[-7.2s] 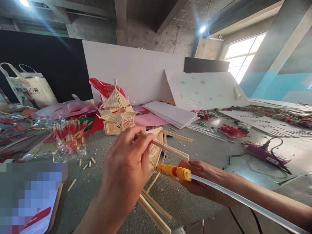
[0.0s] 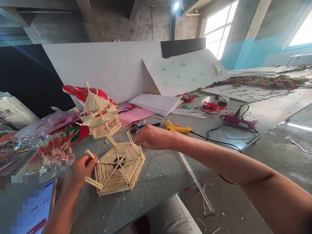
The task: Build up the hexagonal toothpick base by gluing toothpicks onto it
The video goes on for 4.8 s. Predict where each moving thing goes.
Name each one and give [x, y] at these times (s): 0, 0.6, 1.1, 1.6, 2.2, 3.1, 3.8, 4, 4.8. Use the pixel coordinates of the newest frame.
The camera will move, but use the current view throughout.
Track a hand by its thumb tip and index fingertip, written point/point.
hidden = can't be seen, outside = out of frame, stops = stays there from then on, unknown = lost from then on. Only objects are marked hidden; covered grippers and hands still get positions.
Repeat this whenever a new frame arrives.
right hand: [140, 142]/[140, 148] [143, 143]/[135, 142] [164, 145]/[162, 146] [166, 151]/[164, 152] [167, 152]/[164, 154] unknown

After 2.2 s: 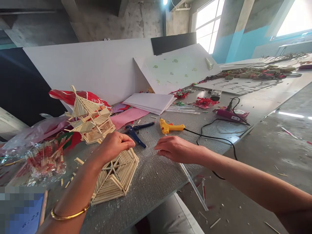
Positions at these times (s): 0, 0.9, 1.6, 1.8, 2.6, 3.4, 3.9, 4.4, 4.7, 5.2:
hexagonal toothpick base with posts: [113, 170] [113, 170] [110, 171] [109, 172] [108, 170] [108, 185] [109, 184] [111, 180] [110, 179] [115, 176]
left hand: [135, 144]/[133, 147] [68, 145]/[70, 141] [89, 166]/[91, 161] [90, 164]/[92, 162] [90, 165]/[92, 162] [74, 210]/[79, 205] [72, 211]/[78, 205] [76, 209]/[81, 204] [74, 208]/[80, 206] [85, 206]/[89, 203]

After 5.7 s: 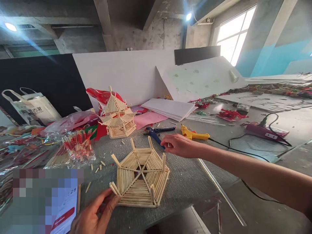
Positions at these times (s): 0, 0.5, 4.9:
right hand: [166, 149]/[162, 148] [184, 172]/[188, 176] [153, 120]/[158, 121]

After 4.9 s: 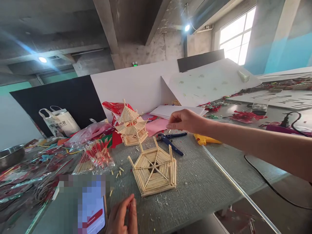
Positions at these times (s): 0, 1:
right hand: [167, 127]/[172, 127] [139, 120]/[150, 118]

